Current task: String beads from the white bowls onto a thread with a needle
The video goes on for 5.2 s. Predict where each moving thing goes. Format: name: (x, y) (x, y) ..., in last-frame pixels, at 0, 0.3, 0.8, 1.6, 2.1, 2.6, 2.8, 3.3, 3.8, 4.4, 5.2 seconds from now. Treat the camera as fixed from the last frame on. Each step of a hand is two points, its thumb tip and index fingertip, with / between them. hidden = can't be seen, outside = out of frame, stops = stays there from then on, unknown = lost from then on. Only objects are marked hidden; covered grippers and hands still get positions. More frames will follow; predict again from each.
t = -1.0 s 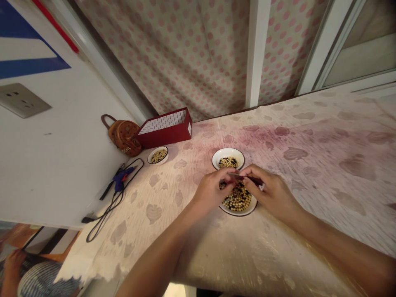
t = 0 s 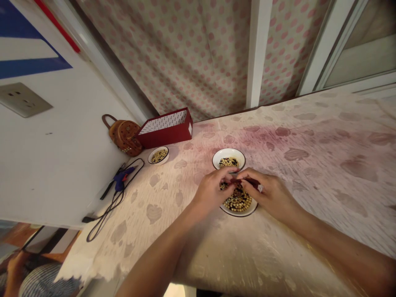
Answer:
dark red-brown handled needle tool: (246, 181) (246, 181) (246, 181) (253, 175) (251, 176) (247, 181) (247, 181) (246, 181) (247, 180) (253, 174) (247, 180)
left hand: (234, 184)/(239, 171) (234, 184)/(239, 171) (230, 179)/(235, 168) (232, 191)/(231, 186) (231, 190)/(234, 187) (231, 185)/(237, 175) (231, 185)/(238, 174) (232, 185)/(239, 174) (230, 177)/(234, 168) (238, 195)/(241, 182) (233, 184)/(239, 172)
right hand: (242, 182)/(237, 183) (243, 182)/(237, 183) (244, 181)/(239, 182) (249, 175)/(244, 173) (248, 176)/(244, 175) (243, 181)/(238, 182) (242, 181)/(238, 182) (242, 182)/(237, 184) (245, 180)/(240, 181) (250, 174)/(245, 172) (243, 181)/(238, 182)

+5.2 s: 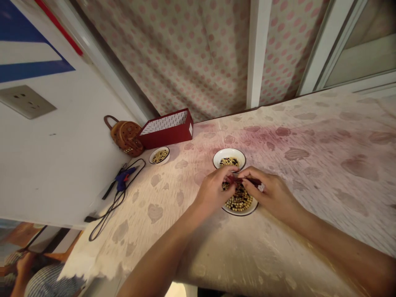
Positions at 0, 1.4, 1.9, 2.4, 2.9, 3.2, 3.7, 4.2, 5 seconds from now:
dark red-brown handled needle tool: (247, 180) (251, 177) (253, 175) (253, 176) (248, 180) (247, 181) (248, 181) (253, 175) (254, 174)
left hand: (234, 184)/(239, 171) (226, 170)/(232, 165) (238, 192)/(236, 187) (235, 191)/(237, 190) (233, 185)/(238, 176) (232, 184)/(239, 174) (233, 183)/(239, 175) (227, 169)/(233, 163) (240, 194)/(241, 191)
right hand: (243, 181)/(239, 182) (247, 177)/(242, 177) (250, 175)/(246, 174) (249, 175)/(245, 174) (245, 180)/(241, 181) (244, 181)/(239, 182) (244, 181)/(240, 183) (250, 175)/(246, 173) (251, 173)/(248, 171)

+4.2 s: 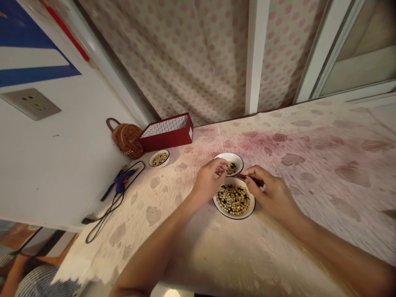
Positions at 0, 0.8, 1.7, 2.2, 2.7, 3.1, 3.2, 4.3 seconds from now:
left hand: (225, 173)/(230, 167) (237, 197)/(238, 195) (229, 188)/(236, 181) (229, 187)/(236, 176) (231, 187)/(236, 175) (231, 186)/(236, 175) (231, 186)/(236, 175) (226, 176)/(229, 172)
right hand: (247, 179)/(243, 177) (248, 177)/(244, 175) (243, 182)/(240, 182) (241, 183)/(238, 185) (240, 184)/(238, 186) (240, 184)/(238, 186) (240, 184)/(238, 186) (247, 178)/(243, 177)

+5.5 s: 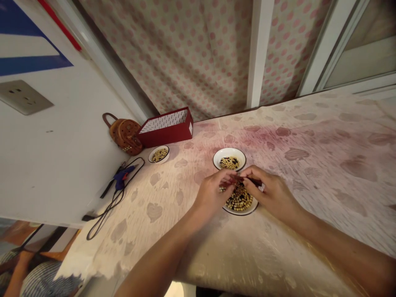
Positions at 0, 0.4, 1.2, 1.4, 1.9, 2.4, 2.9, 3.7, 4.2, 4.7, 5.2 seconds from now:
left hand: (233, 187)/(239, 176) (233, 185)/(238, 174) (231, 182)/(234, 171) (227, 171)/(231, 162) (238, 188)/(241, 175) (234, 191)/(245, 184) (236, 184)/(238, 169) (237, 178)/(232, 166) (239, 179)/(234, 167) (232, 169)/(229, 162) (229, 175)/(233, 173)
right hand: (244, 180)/(241, 181) (243, 181)/(240, 183) (245, 180)/(242, 182) (247, 177)/(243, 177) (250, 174)/(247, 173) (250, 175)/(247, 175) (247, 179)/(243, 178) (245, 181)/(244, 180) (244, 182)/(245, 182) (246, 179)/(247, 179) (248, 177)/(250, 177)

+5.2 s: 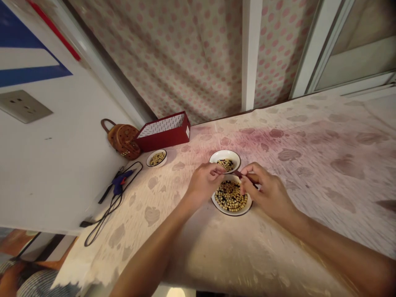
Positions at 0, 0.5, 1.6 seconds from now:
left hand: (224, 176)/(227, 174) (231, 195)/(236, 194) (230, 185)/(232, 174)
right hand: (241, 178)/(243, 178) (242, 178)/(243, 178) (236, 183)/(235, 184)

